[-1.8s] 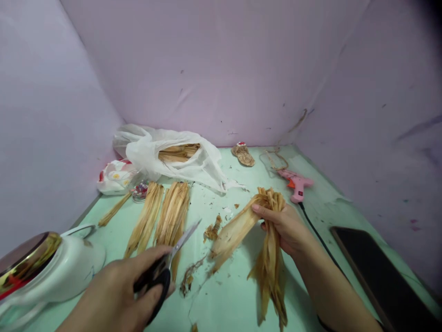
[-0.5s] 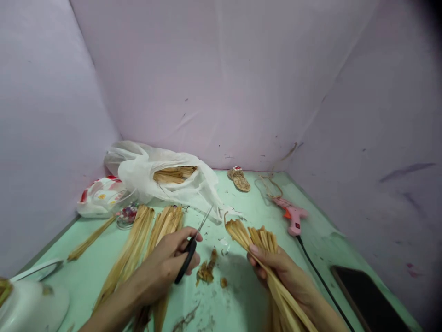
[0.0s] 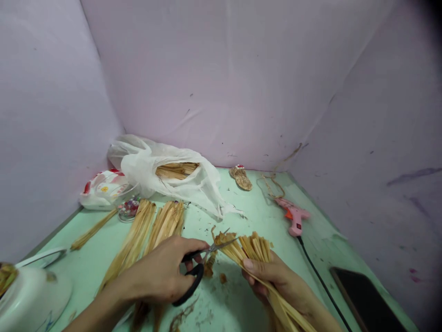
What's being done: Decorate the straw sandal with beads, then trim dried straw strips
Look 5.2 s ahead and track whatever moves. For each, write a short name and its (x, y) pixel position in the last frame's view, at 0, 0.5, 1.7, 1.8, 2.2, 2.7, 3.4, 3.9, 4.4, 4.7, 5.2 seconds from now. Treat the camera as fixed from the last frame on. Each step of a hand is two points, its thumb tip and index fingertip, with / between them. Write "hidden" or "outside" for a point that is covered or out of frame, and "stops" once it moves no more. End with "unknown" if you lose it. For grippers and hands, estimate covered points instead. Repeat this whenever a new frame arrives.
black-handled scissors: (202, 258) (202, 258) (158, 211) (156, 210) (152, 204) (214, 256) (193, 238) (207, 268) stops
bunch of trimmed straw strips: (268, 281) (268, 281) (262, 280) (261, 278) (260, 278) (245, 283) (262, 284) (260, 287) (264, 289) stops
dried straw strip: hidden hidden hidden hidden hidden (224, 276) (239, 251) (239, 263) (240, 263) (239, 263) (236, 270)
left hand: (196, 271)/(207, 271) (202, 275)/(208, 279) (153, 220)/(156, 215) (153, 221)/(157, 217) (152, 215)/(155, 208) (229, 278)/(222, 250) (199, 255)/(200, 238) (200, 286)/(212, 281) (206, 291)/(217, 281) (202, 286)/(213, 282) (209, 293)/(217, 289)
right hand: (242, 260)/(248, 274) (245, 260)/(253, 278) (240, 264)/(246, 260) (238, 264)/(246, 262) (238, 262)/(243, 260) (233, 253)/(224, 252) (241, 255)/(250, 249) (235, 260)/(243, 257) (238, 265)/(245, 260) (237, 266)/(246, 262) (236, 273)/(235, 259)

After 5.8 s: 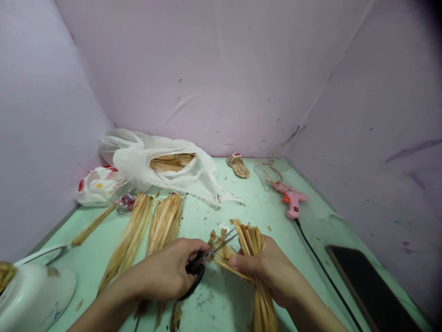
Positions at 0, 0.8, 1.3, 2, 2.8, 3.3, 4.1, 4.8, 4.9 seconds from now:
black-handled scissors: (204, 258) (160, 211) (157, 204) (205, 237) (196, 242) (197, 245) (202, 244) (189, 231) (186, 229)
bunch of trimmed straw strips: (258, 275) (256, 268) (257, 262) (242, 259) (259, 261) (261, 263) (263, 264) (264, 264) (260, 263)
dried straw strip: hidden hidden hidden (222, 252) (235, 249) (239, 248) (232, 240) (249, 246) (249, 250)
left hand: (203, 282)/(213, 274) (157, 223)/(162, 216) (153, 214)/(157, 206) (223, 251)/(208, 232) (196, 265)/(202, 263) (196, 264)/(205, 259) (207, 265)/(213, 251) (196, 252)/(199, 227) (194, 249)/(195, 224)
right hand: (229, 262)/(233, 252) (226, 254)/(236, 252) (232, 245)/(240, 244) (221, 253)/(220, 248) (233, 248)/(232, 240) (235, 250)/(236, 243) (233, 252)/(244, 255) (241, 235)/(241, 234) (246, 233)/(244, 230)

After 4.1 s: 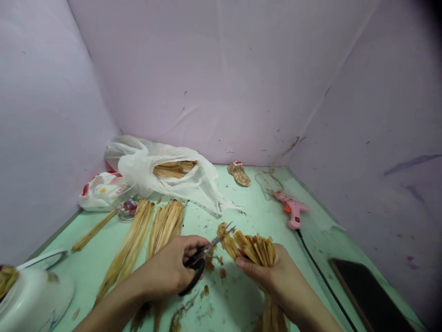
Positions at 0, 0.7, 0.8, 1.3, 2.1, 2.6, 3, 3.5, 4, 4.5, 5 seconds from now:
black-handled scissors: (203, 253) (190, 239) (188, 236) (166, 214) (156, 215) (186, 234) (206, 251) (193, 244) (202, 251) (205, 254) (209, 259)
bunch of trimmed straw strips: (264, 275) (266, 276) (261, 274) (264, 275) (262, 270) (245, 280) (244, 280) (245, 278) (236, 280) (244, 274) (240, 279)
dried straw strip: (233, 249) (250, 256) (250, 261) hidden hidden hidden hidden hidden hidden hidden hidden
dried straw strip: hidden hidden hidden hidden hidden (197, 259) (220, 264) (209, 260) (216, 264) (219, 268) (222, 273)
left hand: (208, 275)/(214, 261) (198, 261)/(200, 235) (195, 257)/(196, 232) (173, 228)/(172, 212) (152, 223)/(154, 215) (197, 244)/(190, 223) (223, 266)/(212, 245) (209, 248)/(196, 234) (220, 264)/(206, 244) (226, 267)/(209, 246) (233, 276)/(215, 255)
right hand: (234, 262)/(245, 266) (242, 245)/(242, 243) (248, 242)/(245, 239) (255, 237)/(250, 235) (243, 242)/(245, 242) (226, 255)/(225, 255) (229, 251)/(228, 243) (228, 267)/(224, 258) (219, 281)/(209, 269) (224, 258)/(229, 264) (221, 266)/(215, 257)

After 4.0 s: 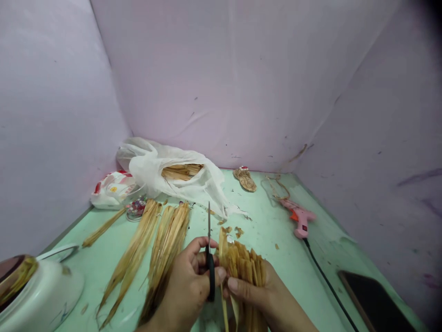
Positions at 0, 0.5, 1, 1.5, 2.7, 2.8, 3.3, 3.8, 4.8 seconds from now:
black-handled scissors: (209, 254) (212, 256) (216, 262) hidden (204, 270) (204, 270) (208, 267) (156, 208) hidden
bunch of trimmed straw strips: (245, 284) (252, 280) (248, 284) (273, 281) (272, 287) (272, 287) (272, 287) (249, 283) (259, 281)
dried straw strip: (224, 267) (226, 271) (229, 276) (252, 249) (244, 254) (244, 254) (242, 257) hidden hidden
left hand: (228, 267)/(213, 247) (234, 271)/(216, 249) (241, 281)/(222, 258) unknown
right hand: (228, 283)/(217, 271) (232, 262)/(235, 269) (229, 270)/(223, 260) (251, 255)/(251, 243) (246, 265)/(253, 260) (246, 266)/(252, 260) (247, 272)/(250, 264) (238, 290)/(244, 289) (233, 276)/(243, 282)

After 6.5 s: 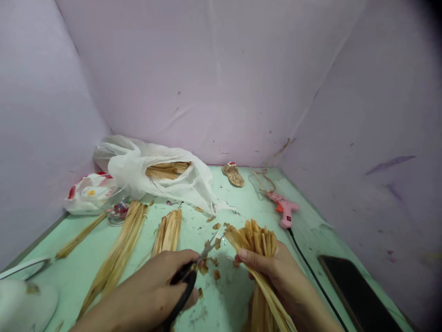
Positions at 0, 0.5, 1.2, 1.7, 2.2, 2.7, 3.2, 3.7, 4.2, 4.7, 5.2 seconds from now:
black-handled scissors: (193, 269) (204, 272) (199, 279) (198, 281) (200, 278) (202, 275) (200, 273) (142, 214) (149, 215) (177, 237) (189, 244)
bunch of trimmed straw strips: (262, 270) (256, 274) (256, 277) (257, 276) (256, 277) (255, 278) (255, 278) (252, 273) (254, 271) (237, 281) (244, 279)
dried straw strip: (259, 277) (256, 285) (259, 289) (261, 288) (259, 289) (260, 291) (259, 290) hidden hidden hidden hidden
dried straw strip: hidden hidden hidden hidden hidden hidden hidden hidden (125, 283) (188, 278) (229, 277)
left hand: (196, 291)/(200, 289) (208, 298)/(219, 294) (190, 313)/(213, 278) (193, 313)/(213, 287) unknown
right hand: (237, 251)/(241, 251) (231, 262)/(235, 269) (235, 265)/(246, 274) (234, 263)/(244, 269) (234, 264)/(245, 271) (232, 265)/(243, 270) (230, 262)/(243, 269) (231, 260)/(231, 255) (233, 254)/(232, 256) (221, 263)/(216, 252) (225, 263)/(223, 254)

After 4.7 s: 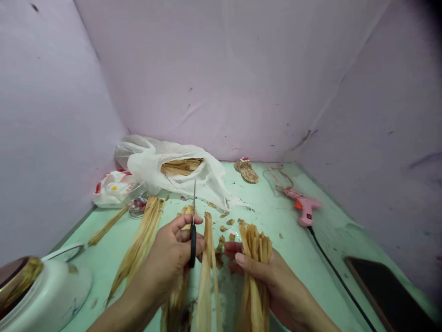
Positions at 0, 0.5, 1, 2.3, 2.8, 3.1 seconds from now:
black-handled scissors: (193, 231) (205, 237) (209, 257) (203, 246) (213, 272) (214, 271)
bunch of trimmed straw strips: (256, 277) (263, 274) (280, 270) (279, 274) (273, 265) (273, 267)
dried straw strip: (207, 269) (246, 271) (268, 272) (267, 274) hidden hidden
left hand: (211, 239)/(198, 221) (220, 244)/(209, 232) (211, 276)/(213, 277) (208, 264)/(216, 243) (214, 293)/(229, 270) (216, 291)/(229, 279)
right hand: (238, 257)/(232, 247) (242, 258)/(239, 249) (259, 257)/(254, 250) (260, 265)/(256, 259) (258, 249)/(258, 249) (253, 250)/(253, 250)

